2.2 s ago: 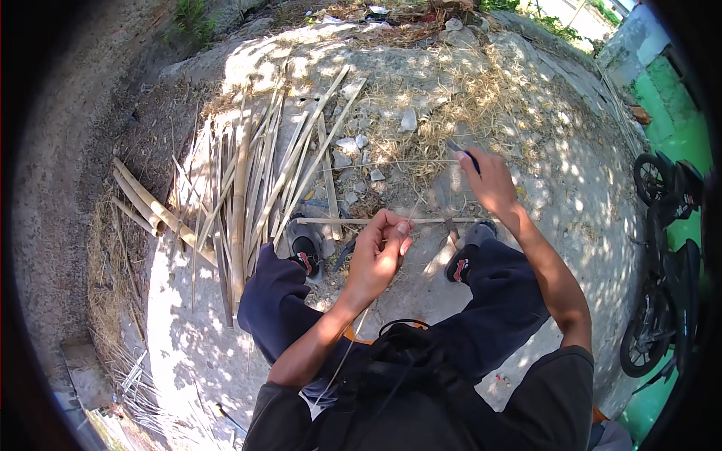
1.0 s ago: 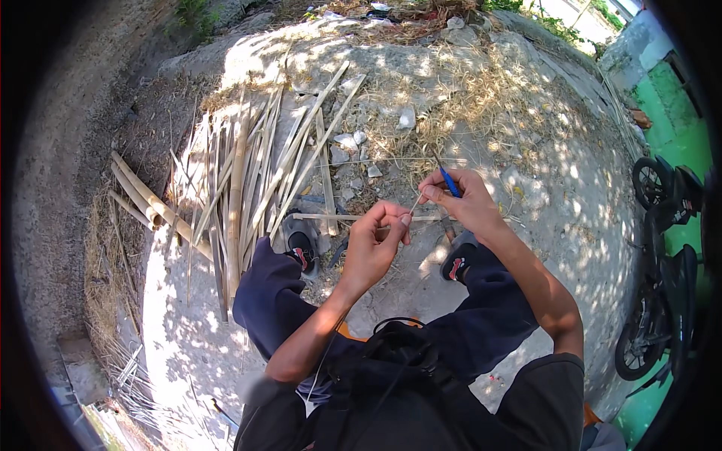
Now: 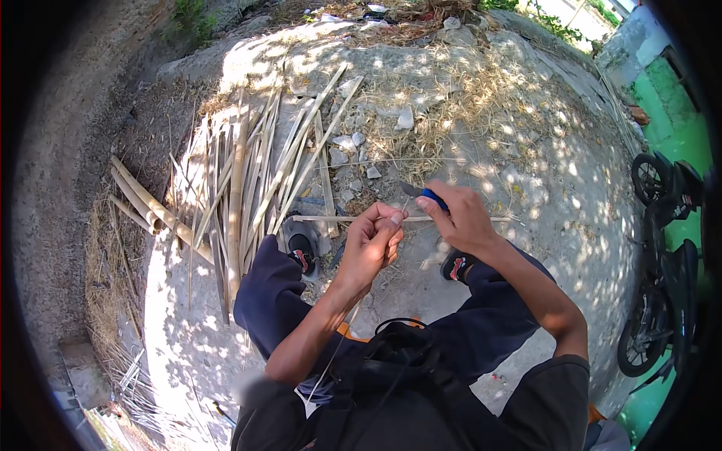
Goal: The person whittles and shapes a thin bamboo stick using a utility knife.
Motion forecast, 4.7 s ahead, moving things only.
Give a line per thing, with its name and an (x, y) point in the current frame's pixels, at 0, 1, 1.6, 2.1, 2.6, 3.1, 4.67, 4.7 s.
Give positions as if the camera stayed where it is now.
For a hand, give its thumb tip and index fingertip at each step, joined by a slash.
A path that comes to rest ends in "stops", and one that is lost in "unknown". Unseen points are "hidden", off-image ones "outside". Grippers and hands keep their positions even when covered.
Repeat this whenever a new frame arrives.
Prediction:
blue utility knife: (431, 197) (448, 176) (421, 201) (421, 202) (420, 196) (444, 162) (453, 171) (454, 179)
thin bamboo stick: (386, 246) (394, 258) (386, 246) (385, 247) (379, 249) (380, 245) (389, 247) (389, 247)
left hand: (398, 214)/(404, 220) (409, 227)/(415, 232) (398, 215)/(405, 214) (397, 214)/(408, 218) (395, 213)/(403, 216) (390, 213)/(401, 214) (401, 223)/(406, 224) (401, 222)/(406, 224)
right hand: (420, 202)/(428, 197) (433, 175)/(441, 175) (412, 210)/(422, 201) (412, 211)/(422, 203) (411, 203)/(418, 196) (429, 162)/(423, 169) (442, 175)/(435, 169) (439, 180)/(432, 173)

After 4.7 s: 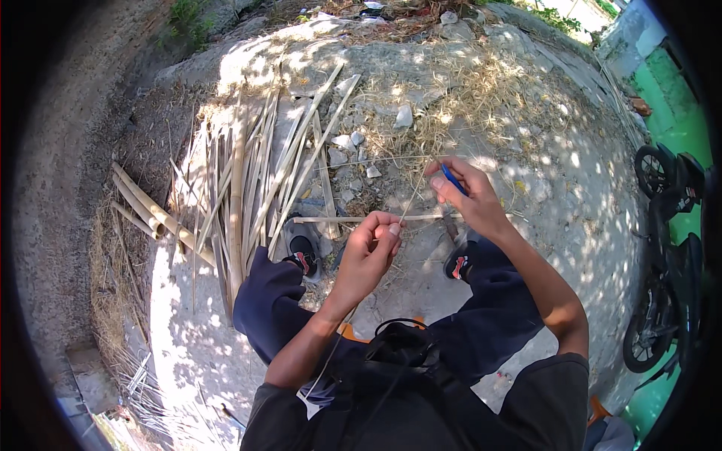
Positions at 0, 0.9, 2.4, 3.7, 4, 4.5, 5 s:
blue utility knife: (452, 179) (442, 170) (479, 144) (416, 216) (415, 213) (428, 189) (478, 159)
left hand: (398, 225)/(404, 226) (395, 223)/(402, 229) (403, 240)/(408, 244) (396, 225)/(393, 229) (393, 224)/(391, 228) (394, 230)/(392, 234) (392, 233)/(391, 235)
right hand: (436, 181)/(430, 173) (438, 175)/(429, 180) (480, 144)/(481, 149) (408, 227)/(414, 213) (408, 224)/(415, 212) (418, 193)/(426, 186) (469, 161)/(477, 156)

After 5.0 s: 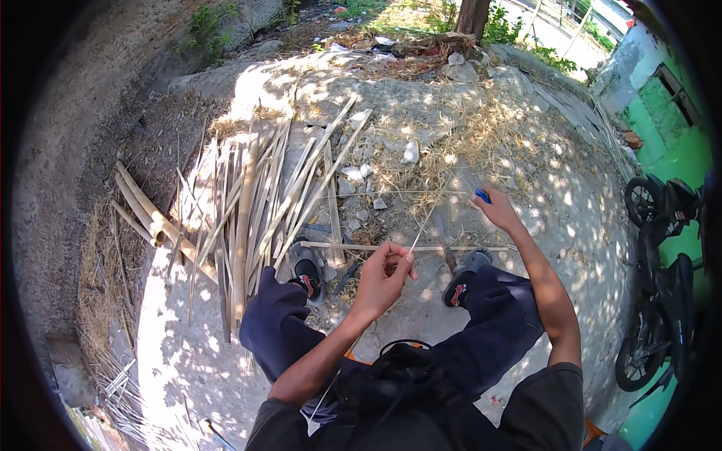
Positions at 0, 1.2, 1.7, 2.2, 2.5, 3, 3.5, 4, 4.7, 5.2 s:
blue utility knife: (482, 195) (463, 161) (431, 174) (440, 174) (453, 173) (472, 181) (474, 196) (432, 236) (433, 237) (466, 195)
thin bamboo stick: (398, 269) (374, 255) (378, 257) (383, 258) (385, 261) (396, 263) (407, 260) (404, 266) (404, 269) (406, 273)
left hand: (411, 255)/(408, 258) (381, 245)/(379, 248) (384, 241)/(382, 244) (385, 247)/(388, 247) (394, 255)/(397, 254) (404, 251)/(399, 253) (413, 248)/(411, 252) (415, 246)/(413, 251) (416, 246)/(412, 254) (416, 257)/(414, 262)
right hand: (474, 196)/(480, 192) (441, 161)/(441, 158) (405, 178)/(402, 169) (415, 175)/(410, 166) (430, 170)/(423, 158) (450, 176)/(444, 162) (454, 196)/(450, 189) (427, 245)/(430, 232) (428, 246)/(432, 235) (458, 198)/(461, 197)

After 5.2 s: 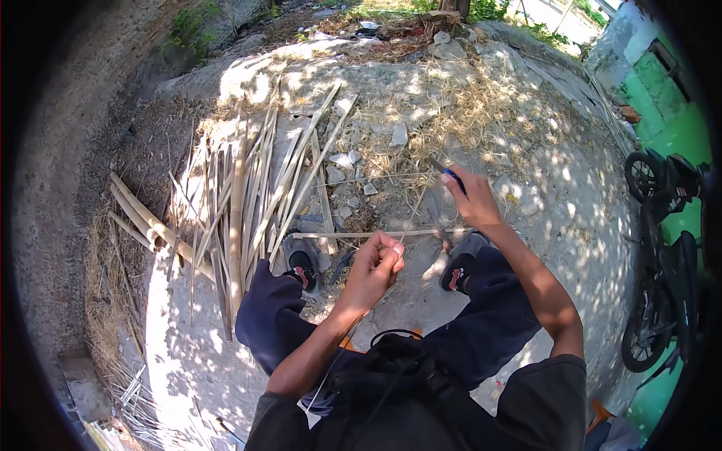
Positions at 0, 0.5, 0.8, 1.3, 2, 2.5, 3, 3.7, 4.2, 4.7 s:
blue utility knife: (452, 176) (422, 216) (417, 228) (420, 217) (471, 165) (422, 221) (418, 220) (463, 174) (451, 186) (454, 183)
left hand: (400, 245)/(398, 250) (395, 231)/(398, 237) (399, 234)/(402, 242) (396, 236)/(396, 243) (399, 239)/(400, 246) (402, 238)/(402, 243) (396, 235)/(398, 241) (398, 240)/(397, 244) stops
right hand: (443, 180)/(447, 178) (419, 222)/(423, 210) (415, 238)/(418, 225) (416, 227)/(420, 217) (465, 167)/(466, 166) (418, 231)/(421, 216) (414, 229)/(419, 217) (462, 173)/(464, 172) (441, 191)/(444, 184) (448, 186)/(452, 182)

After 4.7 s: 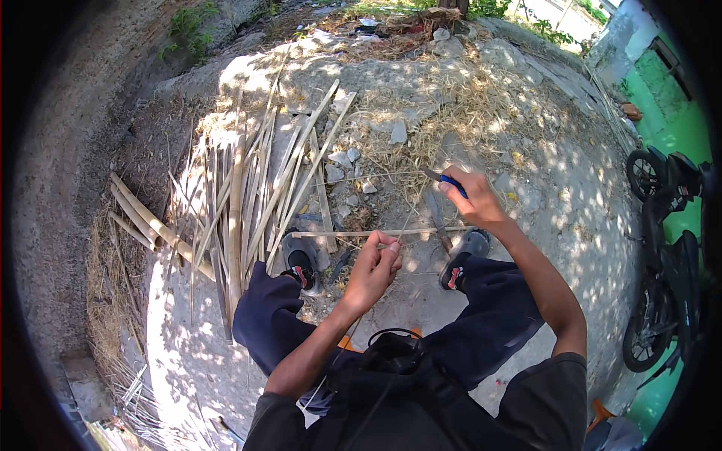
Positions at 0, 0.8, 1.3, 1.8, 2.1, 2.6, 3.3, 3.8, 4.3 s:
blue utility knife: (450, 182) (476, 161) (416, 224) (412, 229) (422, 211) (446, 183) (462, 172) (450, 181) (427, 204)
thin bamboo stick: (387, 265) (387, 264) (388, 261) (385, 260) (383, 261) (388, 266) (393, 265) (394, 252) (384, 251)
left hand: (397, 244)/(398, 247) (397, 245)/(395, 248) (395, 235)/(399, 242) (393, 238)/(394, 242) (393, 238)/(391, 243) (397, 247)/(395, 250) (402, 249)/(398, 253) (407, 234)/(403, 222) (397, 225)/(398, 224)
right hand: (444, 184)/(448, 180) (470, 163)/(472, 165) (412, 233)/(416, 220) (408, 239)/(413, 225) (414, 222)/(419, 211) (437, 186)/(442, 181) (443, 168)/(439, 167) (428, 184)/(426, 187) (417, 210)/(419, 203)

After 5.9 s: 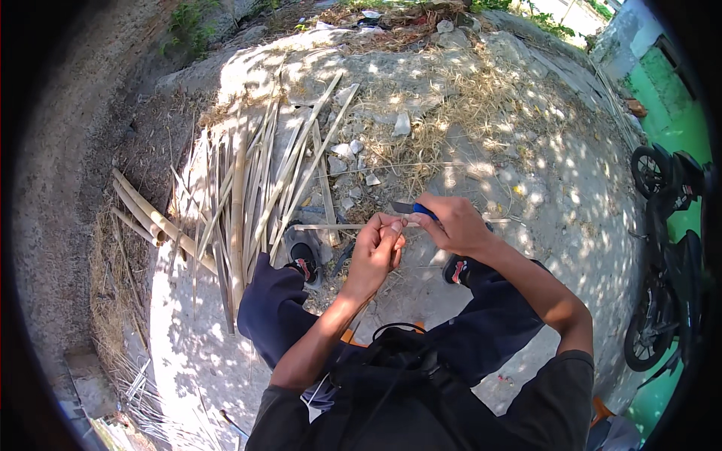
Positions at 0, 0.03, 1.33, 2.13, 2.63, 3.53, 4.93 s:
blue utility knife: (422, 210) (422, 208) (463, 171) (429, 213) (423, 218) (462, 171) (422, 216)
left hand: (399, 223)/(405, 227) (398, 223)/(405, 227) (411, 234)/(413, 232) (402, 228)/(407, 223) (402, 229)/(407, 226) (407, 236)/(410, 238) (401, 230)/(402, 232)
right hand: (416, 219)/(423, 210) (416, 218)/(424, 209) (434, 183)/(436, 173) (420, 221)/(428, 210) (416, 229)/(422, 213) (448, 171)/(458, 173) (418, 225)/(421, 213)

